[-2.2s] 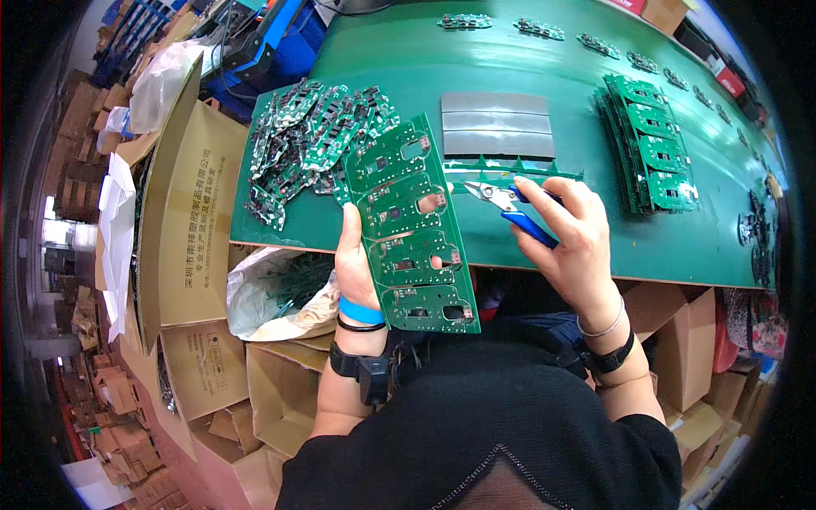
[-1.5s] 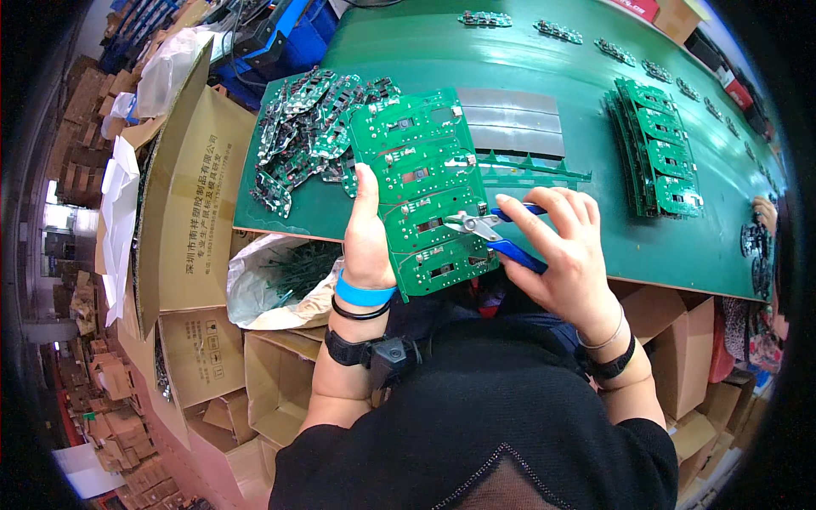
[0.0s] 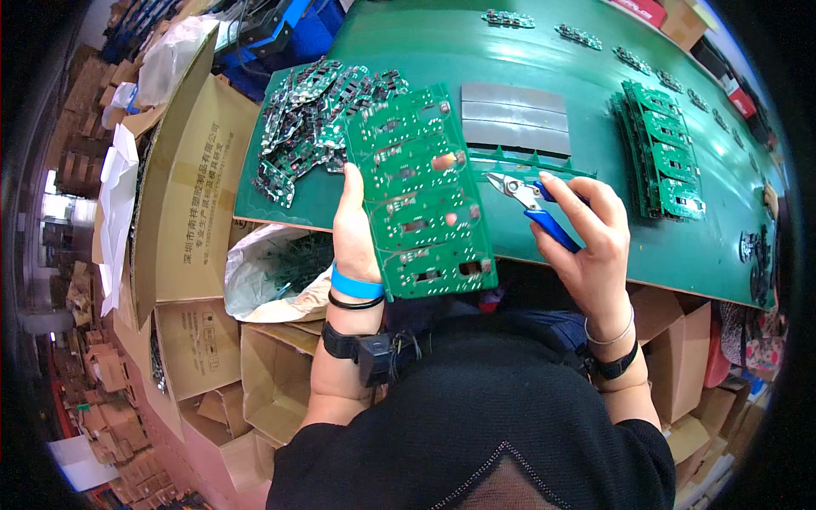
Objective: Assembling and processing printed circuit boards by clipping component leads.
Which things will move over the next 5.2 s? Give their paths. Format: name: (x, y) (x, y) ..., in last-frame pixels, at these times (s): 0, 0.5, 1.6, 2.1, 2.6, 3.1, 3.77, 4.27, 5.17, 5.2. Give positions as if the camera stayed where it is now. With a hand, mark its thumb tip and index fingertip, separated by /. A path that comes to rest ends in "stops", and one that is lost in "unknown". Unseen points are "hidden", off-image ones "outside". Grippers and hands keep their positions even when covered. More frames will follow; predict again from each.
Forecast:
blue-handled flush cutters: (533, 199) (516, 195) (491, 248) (512, 229) (524, 194) (536, 189) (543, 196) (494, 247) stops
green four-board circuit panel: (420, 194) (422, 202) (416, 167) (407, 165) (423, 201) (419, 200) (416, 182) (433, 165) stops
left hand: (349, 160)/(426, 143) (355, 166)/(429, 142) (341, 131)/(425, 117) (334, 137)/(418, 118) (354, 161)/(430, 141) (355, 159)/(430, 139) (339, 146)/(418, 123) (373, 114)/(452, 119) (379, 111)/(448, 112) (379, 111)/(448, 112)
right hand: (538, 228)/(545, 179) (532, 221)/(537, 172) (517, 273)/(499, 221) (531, 256)/(523, 205) (537, 217)/(541, 174) (545, 213)/(551, 167) (549, 223)/(558, 170) (526, 267)/(501, 213) stops

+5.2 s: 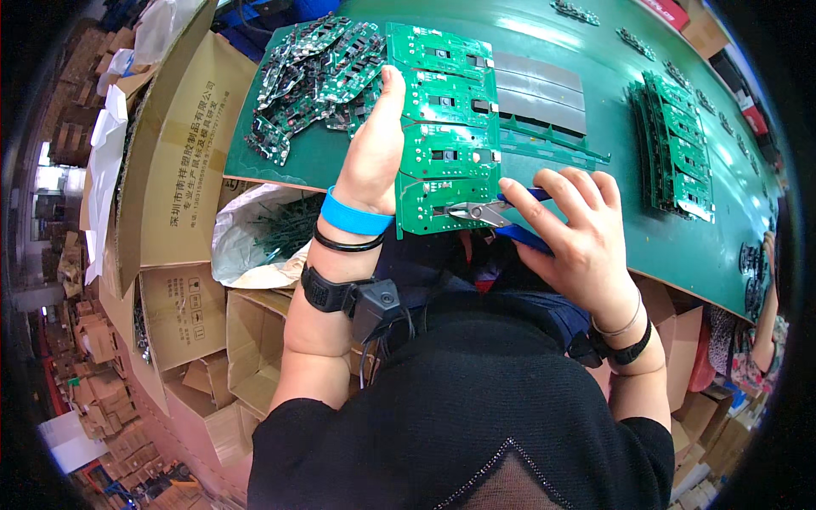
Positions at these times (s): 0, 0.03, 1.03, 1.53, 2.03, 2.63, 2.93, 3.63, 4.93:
blue-handled flush cutters: (500, 217) (499, 217) (498, 216) (497, 213) (496, 213) (497, 211) (497, 211) (497, 214) (560, 197)
green four-board circuit panel: (444, 126) (443, 126) (443, 126) (442, 124) (440, 122) (442, 121) (437, 120) (436, 120) (438, 175)
right hand: (530, 245)/(511, 186) (529, 245)/(512, 186) (526, 241)/(512, 181) (531, 239)/(507, 178) (528, 237)/(506, 178) (524, 239)/(508, 178) (525, 237)/(509, 180) (530, 239)/(510, 181) (567, 224)/(580, 169)

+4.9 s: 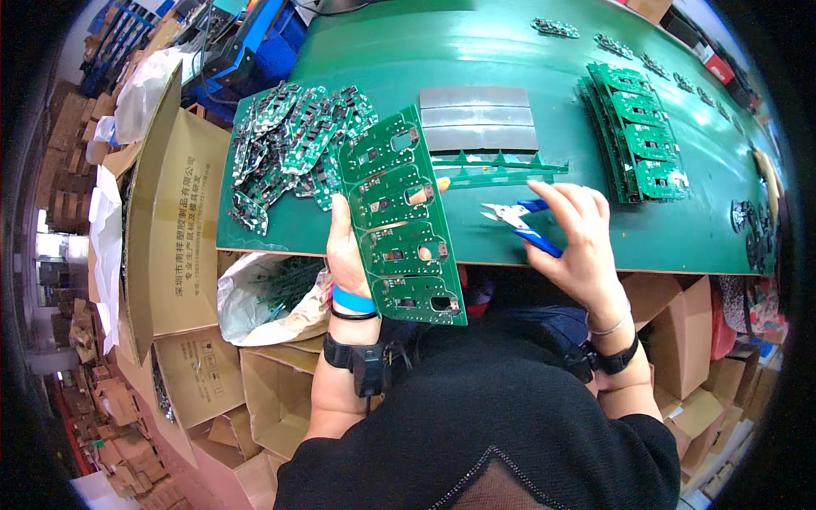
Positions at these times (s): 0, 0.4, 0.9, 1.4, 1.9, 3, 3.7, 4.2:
blue-handled flush cutters: (522, 218) (558, 206) stops
green four-board circuit panel: (402, 223) (441, 230) (410, 86) (483, 81) (484, 83) (477, 103) (459, 84) (463, 88)
left hand: (334, 188)/(403, 159) (368, 179)/(453, 167) (403, 94)/(408, 50) (465, 79)/(474, 58) (487, 74)/(481, 54) (476, 56)/(467, 63) (437, 40)/(448, 58) (463, 72)/(448, 73)
right hand: (536, 242)/(536, 187) (513, 222)/(512, 194) (517, 179)/(520, 176) (513, 165)/(510, 161) (516, 79)/(505, 45) (571, 157)/(576, 153) (487, 75)/(495, 67) (485, 74)/(499, 63)

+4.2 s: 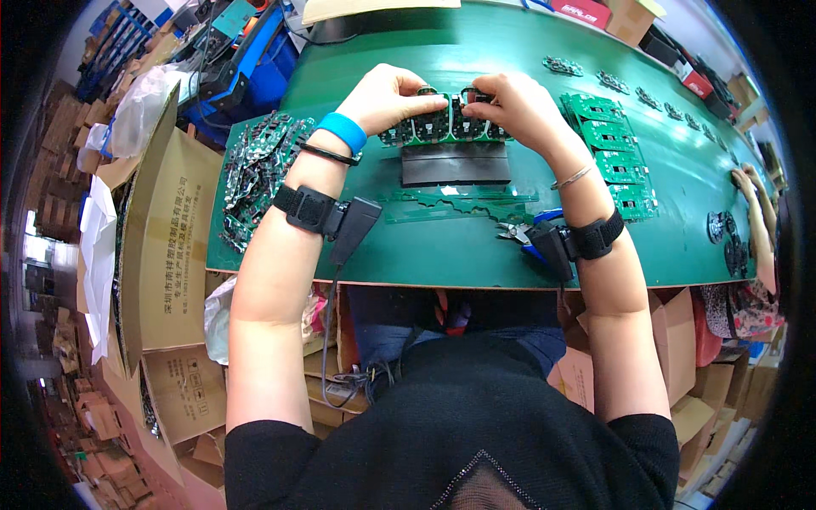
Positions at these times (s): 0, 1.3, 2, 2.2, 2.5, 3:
small green circuit board: hidden hidden (399, 114) (392, 115) (430, 159) (375, 152)
left hand: (446, 106)/(433, 106) (442, 102)/(425, 97) (420, 79)/(414, 79) (410, 68)/(409, 69) (441, 101)/(449, 98) (364, 87)/(364, 84)
right hand: (467, 108)/(481, 97) (471, 96)/(479, 79) (467, 81)/(472, 77) (477, 52)/(481, 49) (408, 76)/(413, 64) (496, 150)/(495, 146)

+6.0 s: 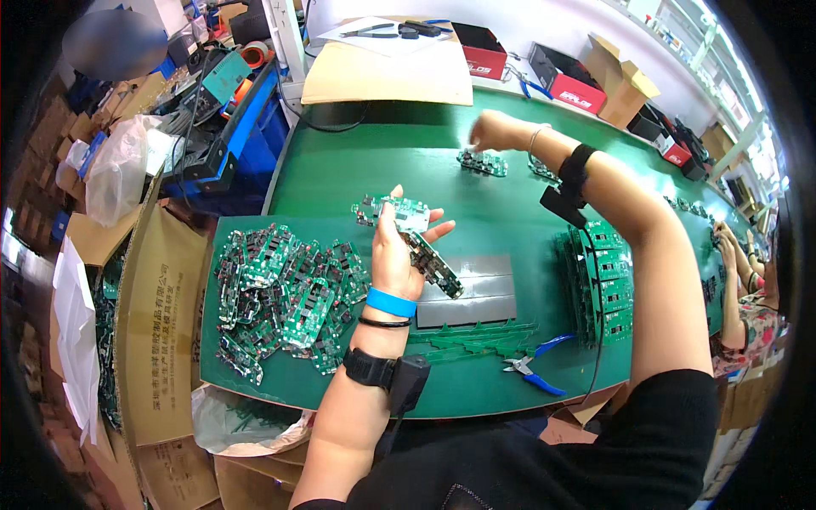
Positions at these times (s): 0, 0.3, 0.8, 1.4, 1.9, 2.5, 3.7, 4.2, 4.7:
blue-handled flush cutters: (530, 367) (530, 367) (530, 367) (530, 367) (530, 367) (530, 367) (521, 362) (517, 371) (488, 370)
green four-board circuit panel: (608, 280) (608, 280) (608, 280) (608, 280) (608, 280) (608, 280) (397, 372) (431, 385) (438, 397)
small green circuit board: (393, 213) (372, 169) (447, 157) stops
small green circuit board: (433, 265) (425, 258) (376, 228) (362, 152) stops
left hand: (383, 205)/(402, 190) (369, 196)/(377, 185) (312, 209)/(346, 199) (368, 215)/(353, 195) (378, 213)/(365, 192) (379, 205)/(372, 182) (348, 346)/(387, 321) (402, 371)/(417, 337) (417, 391)/(421, 349)
right hand: (475, 150)/(473, 145) (401, 169)/(389, 160) (401, 220)/(389, 204) (371, 150)/(367, 135) (382, 164)/(366, 138) (521, 158)/(533, 150) (529, 382)/(545, 336) (523, 382)/(523, 344) (505, 374)/(504, 338)

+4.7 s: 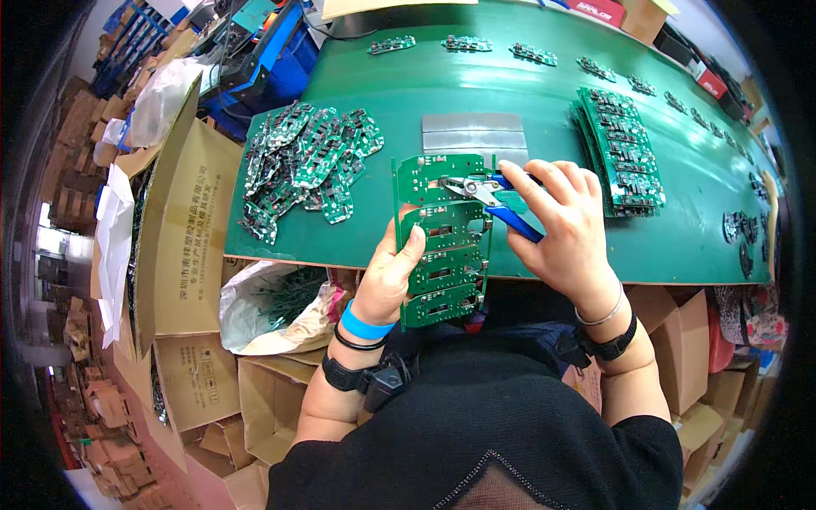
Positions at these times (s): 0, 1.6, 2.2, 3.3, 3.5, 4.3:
blue-handled flush cutters: (492, 196) (499, 213) (477, 219) (494, 215) (500, 211) (471, 239)
green four-board circuit panel: (444, 238) (418, 234) (430, 221) (410, 232) (410, 226) (413, 205)
left hand: (419, 225)/(429, 191) (358, 210)/(417, 186) (389, 201)/(422, 181) (352, 203)/(414, 180) (350, 199)/(410, 176) (366, 179)/(408, 159)
right hand: (520, 225)/(509, 166) (520, 238)/(517, 191) (504, 246)/(493, 190) (510, 240)/(506, 195) (517, 235)/(516, 188) (500, 267)/(484, 210)

